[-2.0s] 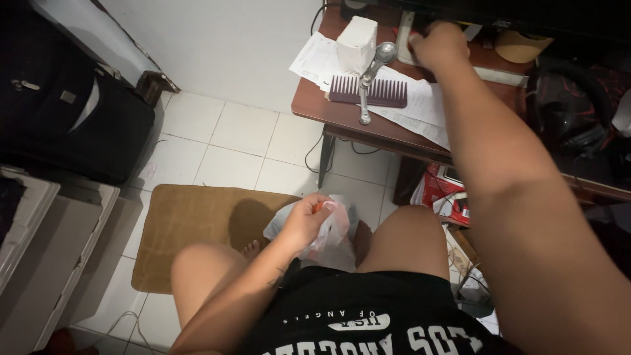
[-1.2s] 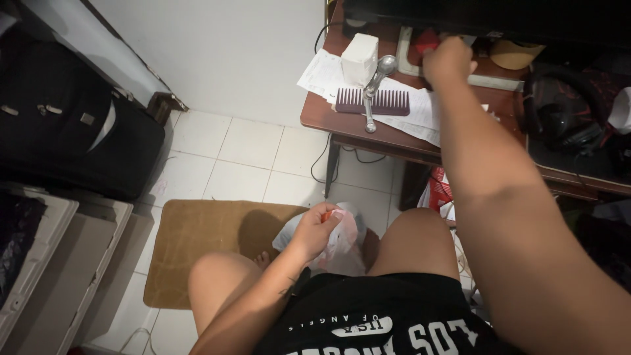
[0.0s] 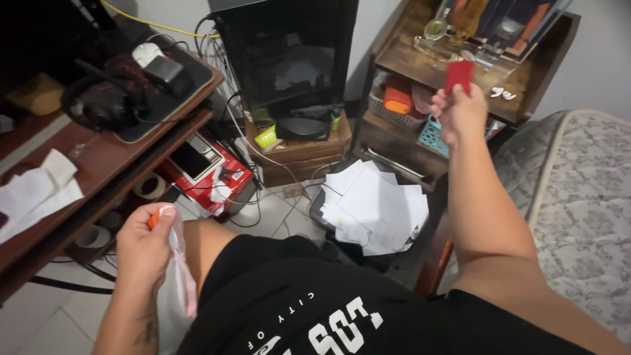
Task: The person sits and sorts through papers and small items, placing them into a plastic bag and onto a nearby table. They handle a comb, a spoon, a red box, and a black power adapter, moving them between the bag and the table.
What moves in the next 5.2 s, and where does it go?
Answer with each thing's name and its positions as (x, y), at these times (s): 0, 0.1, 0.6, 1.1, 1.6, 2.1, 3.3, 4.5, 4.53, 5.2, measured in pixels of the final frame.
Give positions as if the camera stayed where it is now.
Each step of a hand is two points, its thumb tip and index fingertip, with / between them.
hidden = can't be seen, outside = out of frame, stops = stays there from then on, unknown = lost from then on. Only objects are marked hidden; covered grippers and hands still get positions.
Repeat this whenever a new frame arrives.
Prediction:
white plastic bag with pink drawstring: (175, 281) (178, 276) (177, 262) (176, 263) (170, 264) (148, 286) (125, 337) outside outside outside
small flat red box: (459, 77) (488, 74) (487, 68) (521, 47) (505, 56) hidden hidden hidden hidden hidden
small orange lighter: (154, 219) (158, 215) (150, 211) (138, 219) (129, 219) (77, 264) outside hidden hidden hidden
tiny red and black gadget: hidden hidden hidden hidden hidden hidden hidden outside outside (41, 140)
left hand: (168, 209)/(172, 208) (174, 205)/(176, 205) (165, 199)/(166, 200) (150, 208)/(154, 208) (143, 207)/(146, 208) (90, 251)/(90, 248) (66, 338)/(73, 334) outside outside outside
right hand: (460, 83)/(456, 80) (485, 79)/(481, 79) (474, 62)/(470, 65) (517, 59)/(514, 58) (520, 62)/(514, 56) (337, 60)/(347, 39) (50, 131)/(56, 128) (159, 294)/(146, 301) (150, 292)/(141, 299) (68, 131)/(87, 116)

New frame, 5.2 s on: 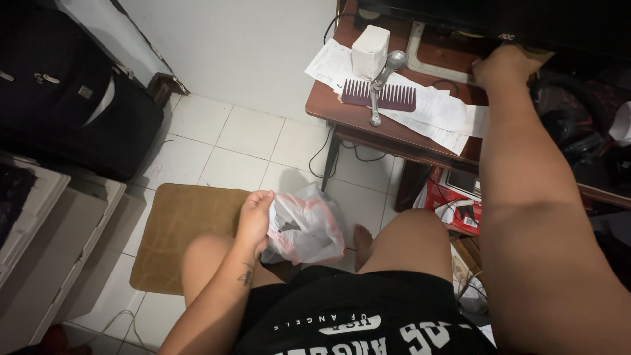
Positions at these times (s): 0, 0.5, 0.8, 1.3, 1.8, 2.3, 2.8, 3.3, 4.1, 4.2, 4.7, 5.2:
white plastic bag with pink drawstring: (304, 227) (309, 224) (319, 237) (289, 228) (279, 229) (282, 215) (296, 225) (305, 240) (302, 237) stops
tiny red and black gadget: (477, 61) (450, 99) (321, 213) (327, 207) hidden hidden hidden hidden hidden hidden hidden hidden
left hand: (270, 193)/(273, 196) (297, 194)/(306, 186) (333, 204)/(338, 213) (333, 203)/(336, 207) (326, 214)/(329, 215) (324, 215)/(332, 218) (319, 216)/(323, 214) (310, 212)/(314, 215) (309, 212)/(313, 212) (310, 211)/(314, 212) stops
right hand: (474, 62)/(497, 67) (454, 97)/(448, 99) (339, 209)/(333, 194) (351, 199)/(348, 192) (393, 143)/(394, 144) (366, 170)/(365, 169) (369, 228)/(361, 218) (474, 65)/(477, 53) (452, 50)/(463, 32) (453, 47)/(460, 35) (438, 48)/(454, 28) (462, 62)/(470, 50)

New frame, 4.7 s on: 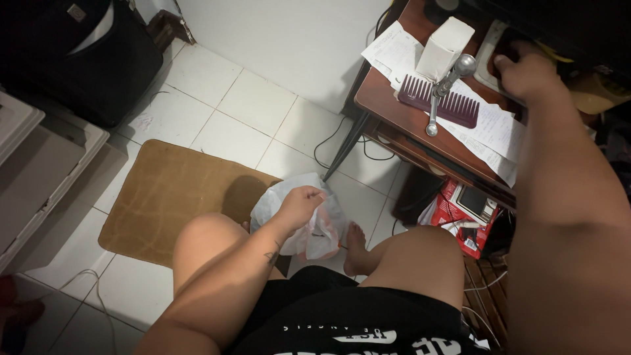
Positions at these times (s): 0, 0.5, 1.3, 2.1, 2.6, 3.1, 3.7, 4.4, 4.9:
right hand: (498, 58)/(516, 42) (510, 79)/(520, 70) (516, 79)/(528, 77) (502, 59)/(515, 61) (501, 69)/(507, 63) (495, 71)/(503, 66) (507, 66)/(511, 57) (503, 76)/(514, 68) (501, 68)/(519, 63)

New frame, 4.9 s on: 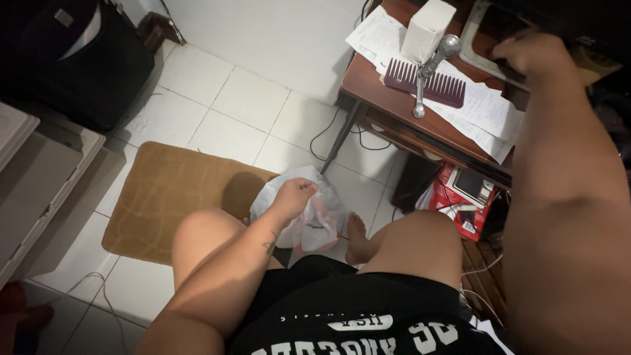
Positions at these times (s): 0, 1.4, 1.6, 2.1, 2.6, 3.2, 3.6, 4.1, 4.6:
white plastic bag with pink drawstring: (308, 215) (295, 197) (305, 204) (313, 219) (342, 217) (370, 217) (364, 204) (363, 197) (358, 213)
small orange lighter: hidden hidden hidden hidden hidden hidden (315, 142) (323, 150) (329, 157)
left hand: (316, 187)/(317, 189) (328, 191)/(331, 193) (325, 188)/(325, 189) (319, 192)/(322, 187) (330, 182)/(339, 163) (366, 179)/(375, 145) (334, 159)/(342, 118) (317, 151)/(325, 116) (343, 170)/(353, 139)
right hand: (492, 55)/(510, 49) (391, 127)/(392, 125) (379, 155)/(377, 150) (533, 91)/(533, 88) (513, 161)/(511, 157) (431, 181)/(431, 171) (345, 193)/(339, 189) (587, 144)/(577, 144) (570, 129)/(580, 117)

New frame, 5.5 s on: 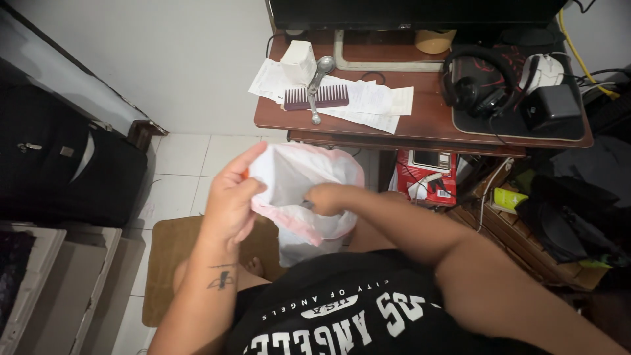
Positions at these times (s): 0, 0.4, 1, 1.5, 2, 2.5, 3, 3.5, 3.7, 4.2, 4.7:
white plastic bag with pink drawstring: (304, 197) (303, 211) (293, 217) (304, 223) (305, 222) (308, 216) (302, 206) (308, 210) (306, 212) stops
tan and yellow packet: (435, 40) (435, 40) (434, 39) (421, 52) (406, 67) (381, 156) hidden hidden hidden hidden hidden
small orange lighter: (246, 175) (248, 185) (252, 198) (259, 201) (266, 204) (268, 209) (261, 206) (271, 203) (271, 205) (266, 208) (267, 209)
small white paper scrap: hidden hidden hidden (414, 35) (414, 35) (414, 35) (414, 35) (414, 35) (414, 35) (408, 40) (404, 44)
left hand: (263, 189)/(267, 150) (261, 197)/(262, 165) (267, 203)/(269, 173) (277, 213)/(280, 183) (279, 212)/(283, 183) (282, 215)/(284, 187) (274, 213)/(277, 185) (283, 213)/(287, 184) stops
right hand: (316, 211)/(310, 206) (398, 62)/(399, 52) (428, 52)/(433, 43) (433, 51)/(437, 52) (419, 87)/(427, 83) (388, 159)/(390, 155) (381, 160)/(380, 156) (375, 179)/(364, 175) (395, 62)/(395, 57) (406, 45)/(411, 44) (404, 52)/(416, 46)

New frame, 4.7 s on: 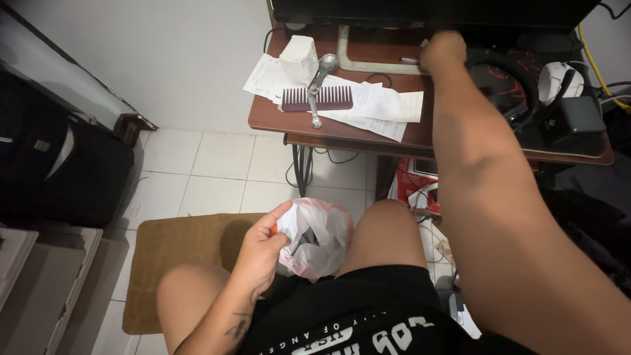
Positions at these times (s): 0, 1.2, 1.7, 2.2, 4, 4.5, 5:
white plastic bag with pink drawstring: (314, 238) (313, 236) (314, 235) (315, 233) (231, 186) (198, 182) (208, 196)
small orange lighter: (273, 230) (269, 224) (271, 225) (273, 226) hidden (36, 141) hidden
small white paper scrap: (425, 43) (410, 55) (418, 55) (410, 44) hidden hidden hidden
left hand: (288, 239)/(291, 204) (285, 233)/(287, 199) (286, 235)/(290, 200) (288, 235)/(291, 200) (77, 145)/(69, 109) (59, 145)/(47, 111) (162, 174)/(137, 157)
right hand: (425, 53)/(437, 47) (415, 62)/(414, 53) (429, 57)/(426, 49) (412, 51)/(420, 52) (310, 183)/(302, 165) (288, 193)/(271, 159) (399, 190)/(397, 170)

